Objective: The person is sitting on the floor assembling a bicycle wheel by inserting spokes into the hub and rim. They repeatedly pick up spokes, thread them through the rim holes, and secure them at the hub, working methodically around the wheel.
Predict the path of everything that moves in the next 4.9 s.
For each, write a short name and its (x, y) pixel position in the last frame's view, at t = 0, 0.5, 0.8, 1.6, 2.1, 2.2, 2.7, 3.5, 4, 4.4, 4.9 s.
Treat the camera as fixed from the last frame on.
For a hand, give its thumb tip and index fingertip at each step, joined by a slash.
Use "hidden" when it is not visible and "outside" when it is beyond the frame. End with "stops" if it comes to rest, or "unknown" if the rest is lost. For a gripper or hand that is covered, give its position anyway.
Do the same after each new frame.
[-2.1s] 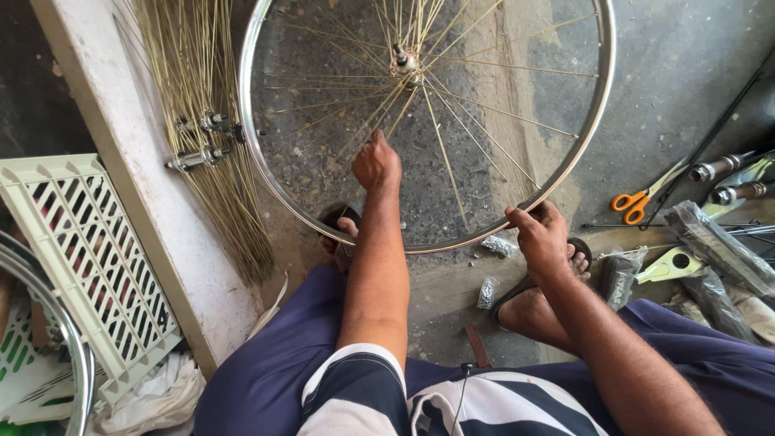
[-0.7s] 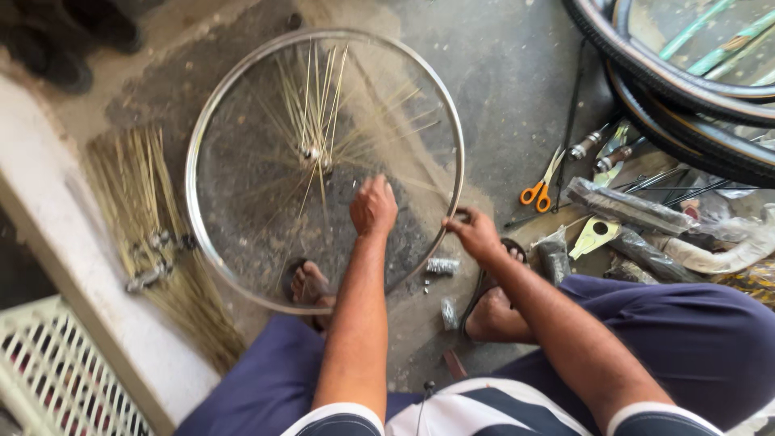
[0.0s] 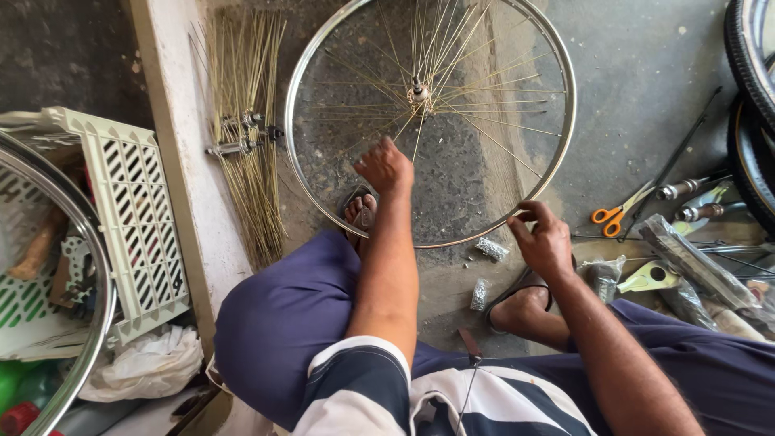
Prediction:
left hand: (394, 146)/(384, 137) (481, 162)/(482, 172) (407, 123)/(407, 123) (387, 113)/(387, 111) (497, 174)/(500, 186) (516, 174)/(518, 177) (509, 185)/(511, 191) (521, 178)/(525, 187) (520, 178)/(523, 191) stops
right hand: (509, 219)/(523, 204) (475, 225)/(483, 203) (475, 233)/(478, 207) (482, 237)/(486, 216) (490, 237)/(491, 214) (490, 242)/(490, 222) (574, 230)/(569, 219) (541, 205)/(542, 200) (535, 200)/(549, 198) stops

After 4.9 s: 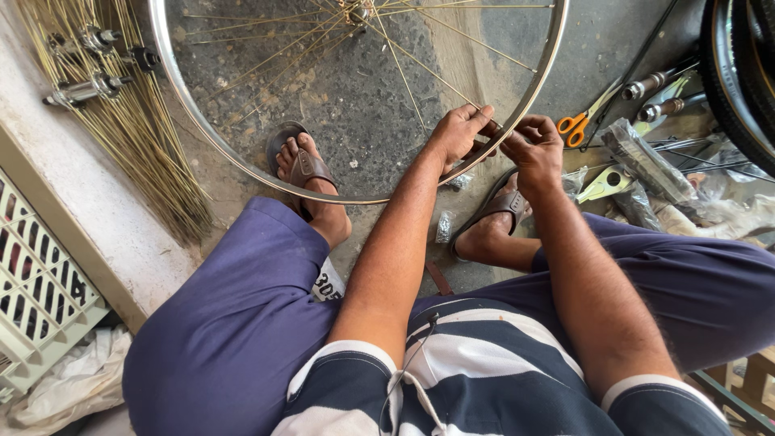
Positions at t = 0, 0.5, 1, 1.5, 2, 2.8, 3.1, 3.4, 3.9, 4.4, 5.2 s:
left hand: (489, 108)/(491, 124) (492, 92)/(472, 84) (516, 111)/(498, 113) (507, 115)/(519, 115) (507, 113)/(518, 116) (516, 116)/(522, 105) (519, 114)/(518, 102) (510, 106)/(515, 101) (490, 120)/(495, 120) (482, 60)/(487, 45) outside
right hand: (506, 131)/(518, 125) (504, 135)/(506, 129) (541, 119)/(546, 112) (526, 123)/(527, 115) (527, 122)/(527, 115) (527, 123)/(527, 116) (525, 122)/(532, 115) (523, 116)/(526, 110) (525, 119)/(508, 112) (508, 121)/(499, 124) (514, 123)/(505, 126)

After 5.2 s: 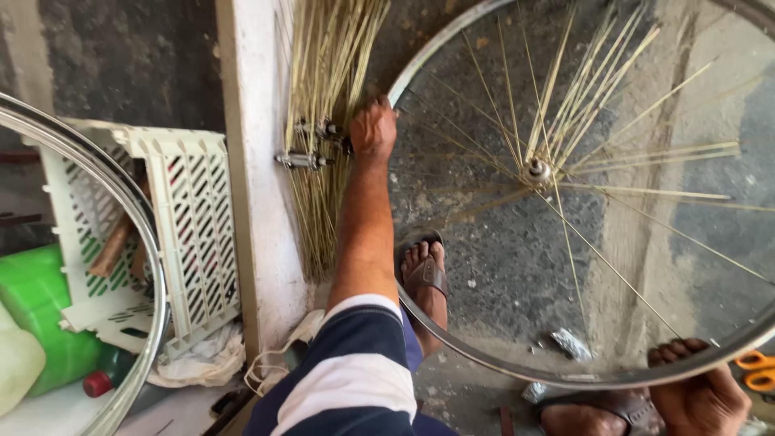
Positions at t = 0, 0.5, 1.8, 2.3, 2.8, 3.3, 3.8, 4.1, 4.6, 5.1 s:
left hand: (392, 113)/(381, 106) (385, 109)/(378, 96) (693, 340)/(699, 338) (698, 343)/(706, 344) (710, 342)/(708, 343) (711, 359)/(709, 346) (704, 346)/(695, 340) (711, 339)/(690, 333) (716, 337)/(690, 329) (713, 337)/(700, 329)
right hand: (706, 356)/(692, 352) (703, 373)/(687, 368) (686, 362)/(705, 347) (692, 363)/(706, 347) (700, 372)/(715, 355) (698, 374)/(712, 361) (691, 372)/(724, 361) stops

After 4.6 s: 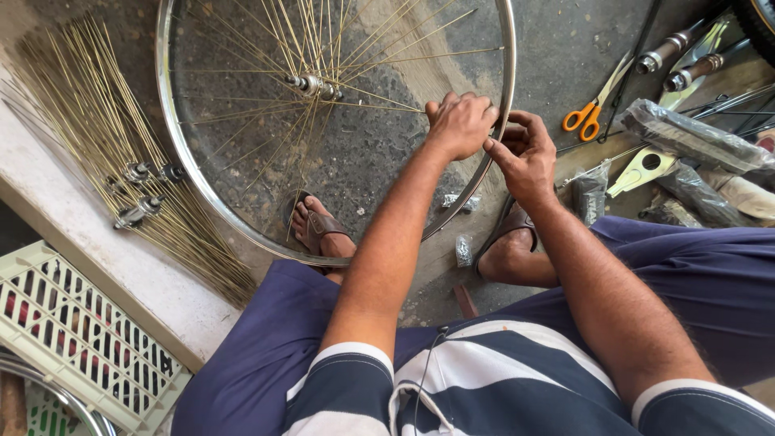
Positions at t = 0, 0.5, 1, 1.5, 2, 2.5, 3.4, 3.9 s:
left hand: (494, 107)/(487, 116) (494, 109)/(491, 111) (497, 113)/(493, 111) (498, 113)/(493, 112) (449, 116)/(451, 113) (460, 143)/(464, 150) (477, 129)/(481, 129) (472, 123)/(477, 126)
right hand: (486, 143)/(506, 116) (487, 141)/(507, 114) (490, 141)/(510, 114) (491, 140)/(511, 112) (484, 140)/(502, 111) (518, 114)/(519, 99) (450, 221)/(446, 216) (486, 198)/(482, 193)

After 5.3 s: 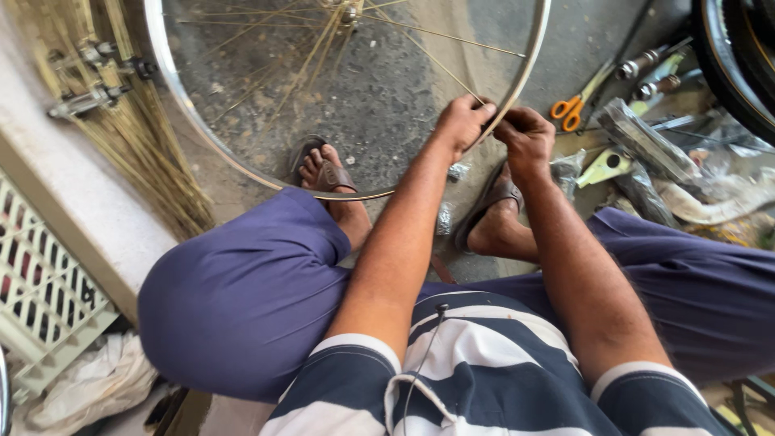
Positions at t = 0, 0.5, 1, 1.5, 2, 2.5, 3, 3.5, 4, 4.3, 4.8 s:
left hand: (496, 102)/(497, 103) (497, 103)/(483, 107) (498, 104)/(478, 114) (489, 99)/(473, 89) (495, 118)/(495, 116) (499, 109)/(496, 111) (503, 90)/(494, 97) (416, 18)/(410, 17) (299, 81)/(294, 71) (397, 76)/(392, 81) (321, 31)/(320, 28)
right hand: (496, 119)/(498, 115) (495, 120)/(498, 116) (496, 122)/(498, 117) (491, 133)/(499, 110) (484, 134)/(506, 108) (489, 134)/(512, 104) (486, 127)/(508, 96) (434, 201)/(438, 204) (453, 187)/(452, 186) (442, 190)/(447, 182) (442, 160)/(441, 160)

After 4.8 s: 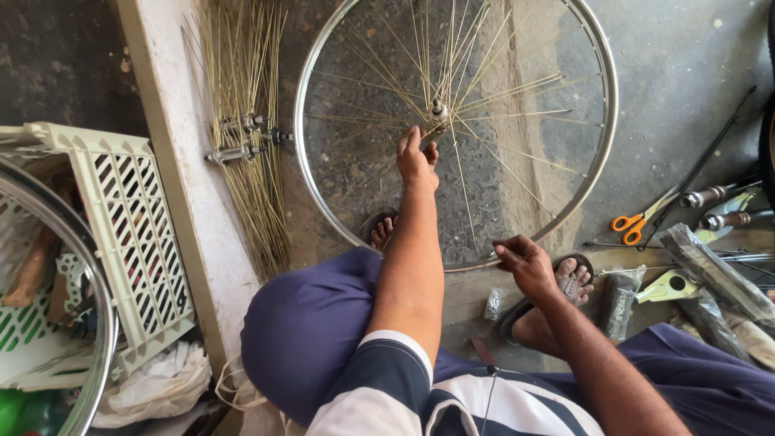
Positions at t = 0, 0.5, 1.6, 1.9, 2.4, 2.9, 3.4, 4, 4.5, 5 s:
left hand: (414, 129)/(412, 127) (419, 116)/(414, 114) (510, 222)/(508, 224) (514, 204)/(513, 209) (524, 202)/(527, 206) (525, 204)/(526, 213) (527, 207)/(528, 217) (528, 215)/(517, 205) (539, 208)/(541, 205) (529, 213)/(539, 216)
right hand: (498, 247)/(497, 248) (505, 243)/(506, 247) (533, 232)/(536, 234) (546, 231)/(550, 228) (539, 226)/(547, 221) (530, 223)/(546, 223) (536, 226)/(542, 222) (540, 226)/(543, 221) (552, 221)/(560, 211) (549, 222)/(553, 210)

